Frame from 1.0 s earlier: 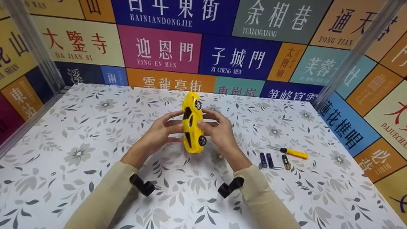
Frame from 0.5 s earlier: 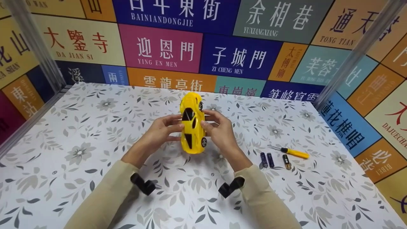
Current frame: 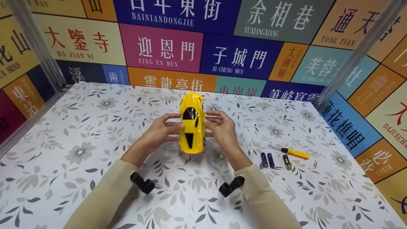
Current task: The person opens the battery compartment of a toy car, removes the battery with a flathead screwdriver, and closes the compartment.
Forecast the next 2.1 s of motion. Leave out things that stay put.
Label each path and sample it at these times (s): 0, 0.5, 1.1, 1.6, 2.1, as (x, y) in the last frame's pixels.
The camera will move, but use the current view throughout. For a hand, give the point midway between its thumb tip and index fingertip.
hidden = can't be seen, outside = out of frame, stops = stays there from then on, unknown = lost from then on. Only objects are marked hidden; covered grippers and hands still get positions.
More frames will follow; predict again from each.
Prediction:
yellow toy car: (192, 123) (188, 125) (182, 127) (176, 129) (174, 130)
left hand: (187, 117) (184, 117) (177, 119) (172, 122) (171, 125)
right hand: (208, 113) (201, 116) (193, 121) (188, 124) (186, 125)

